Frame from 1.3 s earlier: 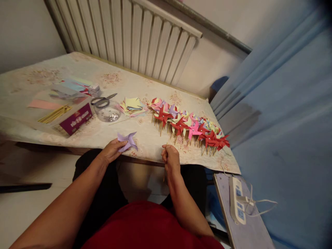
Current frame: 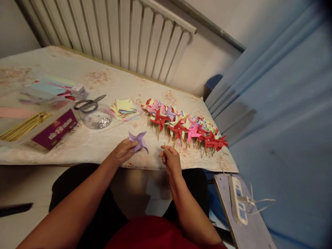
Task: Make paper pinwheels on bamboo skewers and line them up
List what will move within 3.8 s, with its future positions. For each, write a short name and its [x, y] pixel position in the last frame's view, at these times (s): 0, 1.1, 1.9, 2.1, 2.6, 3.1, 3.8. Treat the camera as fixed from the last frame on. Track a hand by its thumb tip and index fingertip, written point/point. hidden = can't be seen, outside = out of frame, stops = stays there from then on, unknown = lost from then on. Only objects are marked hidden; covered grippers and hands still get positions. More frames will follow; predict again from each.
purple paper pinwheel: [139, 141] [149, 137] [147, 141] stops
bamboo skewer: [165, 151] [154, 143] [150, 140] stops
left hand: [137, 143]/[139, 140] [149, 138]/[150, 138] [149, 139]/[146, 141] stops
right hand: [164, 148]/[162, 147] [154, 141]/[156, 140] [148, 141]/[151, 141] stops

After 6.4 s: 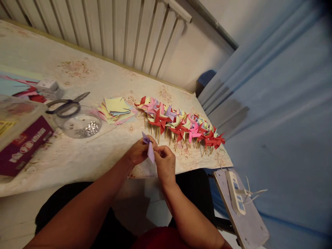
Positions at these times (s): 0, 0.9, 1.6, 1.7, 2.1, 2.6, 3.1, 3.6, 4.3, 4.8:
purple paper pinwheel: [149, 147] [141, 134] [134, 132] [134, 132] [137, 129] [136, 128] stops
bamboo skewer: hidden [149, 149] [145, 146] [145, 146] stops
left hand: [154, 145]/[151, 146] [142, 134]/[141, 131] [132, 129]/[132, 129] [132, 128]/[133, 130] [133, 130]/[132, 134] [134, 134]/[132, 138] [137, 136]/[134, 140] [138, 138]/[134, 140] [140, 139]/[136, 141] [143, 139]/[139, 141]
right hand: [153, 150]/[154, 151] [154, 156]/[152, 157] [150, 153]/[148, 155] stops

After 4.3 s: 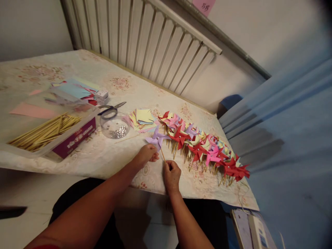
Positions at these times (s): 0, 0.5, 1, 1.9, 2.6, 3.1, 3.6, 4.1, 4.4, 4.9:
left hand: [159, 149]/[156, 151] [162, 150]/[158, 152] [163, 150]/[159, 152] [164, 150]/[160, 152] [152, 148]/[149, 143] [146, 144]/[151, 139] [148, 146]/[151, 141] [149, 145]/[151, 140] [151, 143]/[152, 140] [151, 143]/[150, 144]

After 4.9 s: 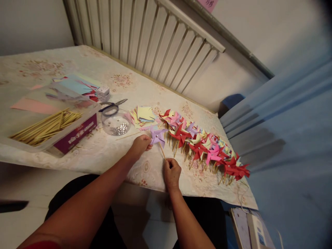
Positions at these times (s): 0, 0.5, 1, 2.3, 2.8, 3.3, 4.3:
left hand: [152, 141]/[151, 142] [155, 141]/[152, 142] [155, 142]/[152, 141] [157, 147]/[156, 144] [158, 144]/[158, 146] [158, 144]/[158, 145] [159, 151]/[162, 142]

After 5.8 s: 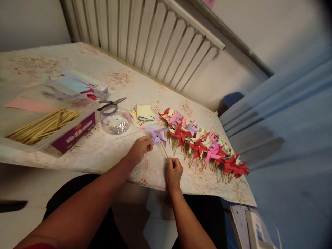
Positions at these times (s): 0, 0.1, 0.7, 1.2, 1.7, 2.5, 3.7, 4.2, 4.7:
purple paper pinwheel: [157, 135] [157, 135] [157, 135] [152, 139] [146, 146] [144, 146] [154, 126] [161, 125] [164, 127]
bamboo skewer: [164, 151] [164, 151] [164, 151] [164, 154] [160, 154] [159, 155] [157, 141] [160, 142] [162, 143]
left hand: [155, 140]/[152, 142] [155, 140]/[152, 142] [154, 140]/[152, 141] [155, 141]/[153, 139] [151, 141]/[155, 140] [154, 140]/[156, 138] [163, 149]/[160, 151] [164, 151]/[162, 154] [164, 152]/[162, 154]
right hand: [170, 160]/[168, 163] [170, 160]/[168, 163] [170, 160]/[168, 163] [170, 161]/[168, 163] [170, 161]/[168, 164] [170, 162]/[168, 164] [161, 155]/[160, 158] [172, 134]/[172, 134] [169, 132]/[171, 135]

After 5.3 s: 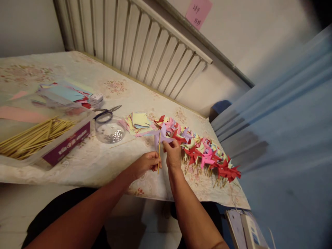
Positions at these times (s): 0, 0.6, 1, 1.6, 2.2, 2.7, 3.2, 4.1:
purple paper pinwheel: [161, 135] [161, 136] [162, 136] [165, 140] [167, 140] [164, 139] [167, 140] [169, 142]
right hand: [164, 141]/[166, 145] [164, 141]/[167, 145] [173, 139]/[174, 137] [174, 138]/[168, 137] [175, 138]/[173, 137] [171, 142]/[170, 145] [175, 138]/[176, 134] [175, 141]/[176, 133]

